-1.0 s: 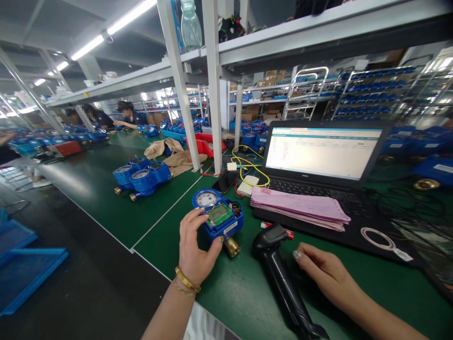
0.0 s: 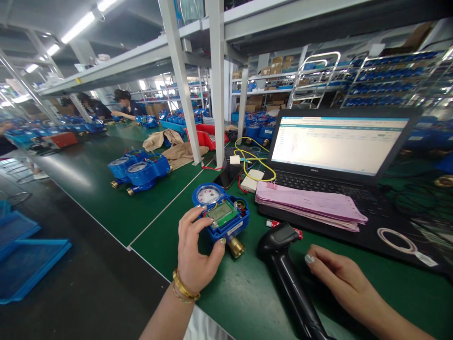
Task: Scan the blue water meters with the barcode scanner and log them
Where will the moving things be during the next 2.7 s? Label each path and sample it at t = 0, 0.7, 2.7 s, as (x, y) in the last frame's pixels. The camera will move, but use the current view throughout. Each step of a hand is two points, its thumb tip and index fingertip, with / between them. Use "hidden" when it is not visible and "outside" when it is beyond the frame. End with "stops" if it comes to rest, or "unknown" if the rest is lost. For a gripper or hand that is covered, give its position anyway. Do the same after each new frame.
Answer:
blue water meter with open display board: (221, 212) (217, 213) (204, 224)
left hand: (218, 235)/(213, 222) (221, 237)/(207, 223) (194, 244)/(190, 227)

